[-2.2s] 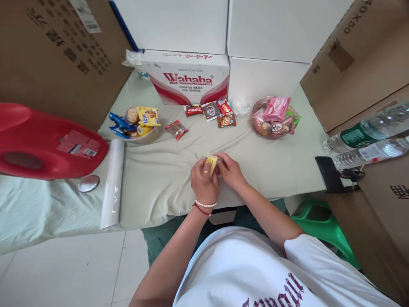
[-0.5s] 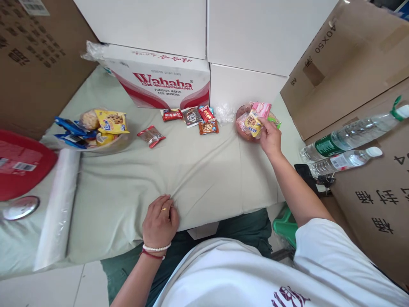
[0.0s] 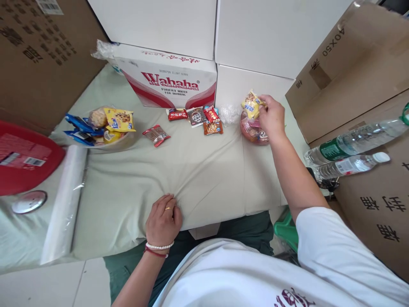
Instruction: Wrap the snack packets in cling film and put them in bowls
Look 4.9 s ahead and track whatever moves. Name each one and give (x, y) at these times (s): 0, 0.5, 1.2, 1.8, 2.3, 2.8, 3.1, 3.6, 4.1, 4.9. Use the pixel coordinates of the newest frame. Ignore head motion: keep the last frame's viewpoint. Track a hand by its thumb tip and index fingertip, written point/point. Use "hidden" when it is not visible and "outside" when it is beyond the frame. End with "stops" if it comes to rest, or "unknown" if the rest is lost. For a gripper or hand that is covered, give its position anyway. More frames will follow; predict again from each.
yellow snack packet wrapped in film: (252, 106) (249, 121) (254, 119) (260, 119) (267, 127) (271, 127) stops
reddish-brown bowl of snacks: (257, 128) (262, 128) (265, 125) (271, 125) (277, 128) (279, 128) stops
clear cling film sheet: hidden hidden hidden hidden hidden hidden (230, 114) (247, 133) (215, 192) (193, 198)
left hand: (175, 206)/(180, 201) (175, 206)/(180, 201) (175, 207)/(180, 200) (174, 207)/(179, 201) (174, 207)/(180, 201) (173, 207)/(179, 201) (173, 207)/(179, 201) (171, 208)/(175, 204) (203, 193)/(200, 193) (179, 191)/(176, 192)
right hand: (257, 104)/(255, 99) (248, 120)/(251, 117) (255, 126)/(261, 113) (260, 121)/(258, 114) (271, 131)/(266, 124) unknown

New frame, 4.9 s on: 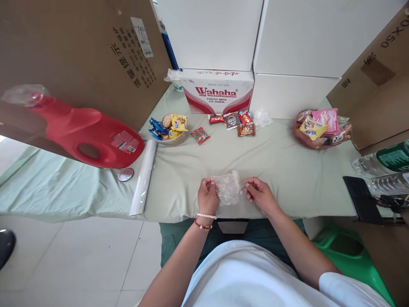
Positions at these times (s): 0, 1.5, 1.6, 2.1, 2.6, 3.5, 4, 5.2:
clear cling film sheet: (227, 188) (232, 183) (235, 185) (233, 184) (226, 178) (231, 177) (235, 185) (241, 177)
left hand: (216, 179)/(214, 181) (208, 174)/(208, 175) (208, 174)/(207, 175) (205, 173)/(207, 172) unknown
right hand: (245, 182)/(244, 184) (254, 188)/(255, 179) (236, 198)/(235, 186) (238, 186)/(236, 187) (241, 176)/(245, 178) (235, 182)/(230, 178) (233, 213)/(224, 202) (276, 197)/(269, 192)

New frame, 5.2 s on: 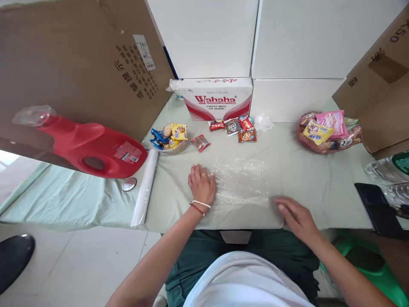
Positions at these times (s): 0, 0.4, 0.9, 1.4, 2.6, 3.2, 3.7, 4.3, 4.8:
clear cling film sheet: (242, 186) (241, 181) (238, 179) (240, 185) (229, 186) (234, 191) (233, 188) (231, 186) (235, 188)
dark brown and white snack packet: (232, 126) (232, 126) (232, 126) (232, 126) (227, 127) (221, 160) (223, 184) stops
red and cream snack packet: hidden hidden hidden hidden hidden (223, 126) (223, 126) (224, 127) (239, 148)
left hand: (212, 174)/(208, 170) (215, 175)/(213, 172) (213, 177)/(215, 174) (220, 179)/(214, 167) (217, 186)/(214, 169) (217, 185)/(215, 169) (216, 184)/(210, 168) stops
right hand: (278, 209)/(271, 202) (261, 162)/(262, 163) (257, 179)/(254, 170) (270, 225)/(255, 223) (233, 126)/(237, 123) (233, 168)/(233, 170) (233, 195)/(225, 183) (230, 128)/(224, 124) (238, 156)/(239, 150)

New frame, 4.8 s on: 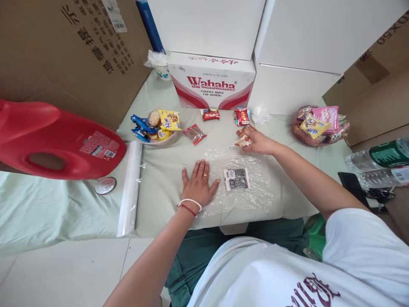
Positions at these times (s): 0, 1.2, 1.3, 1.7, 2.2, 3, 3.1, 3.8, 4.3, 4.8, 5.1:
clear cling film sheet: (236, 182) (236, 182) (235, 182) (235, 182) (234, 183) (230, 166) (236, 169) (235, 168) (233, 169) (235, 174) (244, 174)
red and cream snack packet: (243, 141) (231, 166) (228, 174) (232, 176) (236, 173) stops
left hand: (217, 180)/(209, 162) (217, 179)/(209, 163) (217, 179)/(209, 163) (217, 179)/(209, 163) (205, 185)/(212, 179) (197, 156)/(195, 157) (184, 150)/(183, 150) (221, 178)/(225, 172) (218, 178)/(225, 167) (209, 172)/(208, 170) (241, 178)/(244, 175)
right hand: (240, 149)/(241, 142) (230, 177)/(227, 159) (228, 181)/(224, 164) (232, 183)/(227, 168) (261, 216)/(255, 206) (260, 161)/(257, 163) (260, 153)/(258, 154) (235, 151)/(234, 150) (234, 151)/(232, 151) (237, 186)/(224, 184) (240, 193)/(232, 192)

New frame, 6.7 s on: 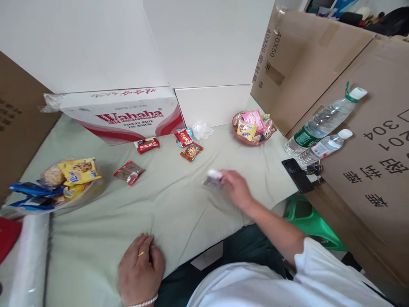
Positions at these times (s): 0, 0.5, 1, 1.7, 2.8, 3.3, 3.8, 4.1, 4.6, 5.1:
clear cling film sheet: (213, 179) (270, 110) (263, 117) stops
dark brown and white snack packet: (213, 179) (270, 110) (263, 117) stops
clear cling film sheet: hidden hidden hidden hidden (205, 178) (215, 194) (234, 184) (235, 185) (212, 218) (204, 226)
small crumpled piece of cling film: hidden hidden hidden hidden (200, 182) (188, 201) (193, 130) stops
left hand: (156, 247)/(158, 236) (152, 248)/(155, 235) (152, 247)/(155, 236) (152, 249)/(155, 238) (195, 217)/(171, 197) (191, 201)/(190, 198) (200, 130)/(184, 124) (209, 166)/(208, 167) (197, 217)/(191, 208) (179, 246)/(179, 233)
right hand: (227, 178)/(218, 174) (268, 104)/(266, 104) (264, 94)/(260, 102) (225, 118)/(225, 119) (212, 188)/(213, 185) (225, 187)/(227, 186) (239, 187)/(240, 189) (244, 192)/(247, 196) (228, 208)/(228, 209) (225, 203)/(227, 201)

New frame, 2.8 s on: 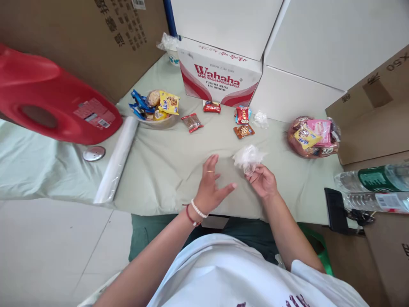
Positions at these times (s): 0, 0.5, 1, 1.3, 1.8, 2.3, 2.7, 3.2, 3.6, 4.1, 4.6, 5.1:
clear cling film sheet: (252, 158) (253, 176) (272, 178) (275, 180) (246, 193) (235, 195) (229, 175) (214, 174) (218, 183) (212, 177) (214, 172) (222, 175)
small crumpled piece of cling film: (242, 159) (226, 169) (255, 112) stops
left hand: (235, 183)/(221, 157) (235, 169)/(230, 167) (265, 114)/(254, 102) (262, 149)/(256, 151) (238, 184)/(231, 175) (212, 197)/(213, 188) (191, 154)/(184, 149) (216, 183)/(209, 188) (201, 184)/(193, 179) (202, 172)/(201, 177) (192, 165)/(186, 159) (204, 172)/(198, 155)
right hand: (255, 169)/(256, 168) (267, 175)/(267, 176) (276, 184)/(275, 186) (281, 190)/(281, 195) (264, 193)/(261, 195) (262, 188)/(260, 188) (261, 192)/(258, 191) (224, 197)/(223, 196) (248, 192)/(249, 192) (223, 164)/(222, 164) (242, 162)/(241, 168) (251, 162)/(246, 158)

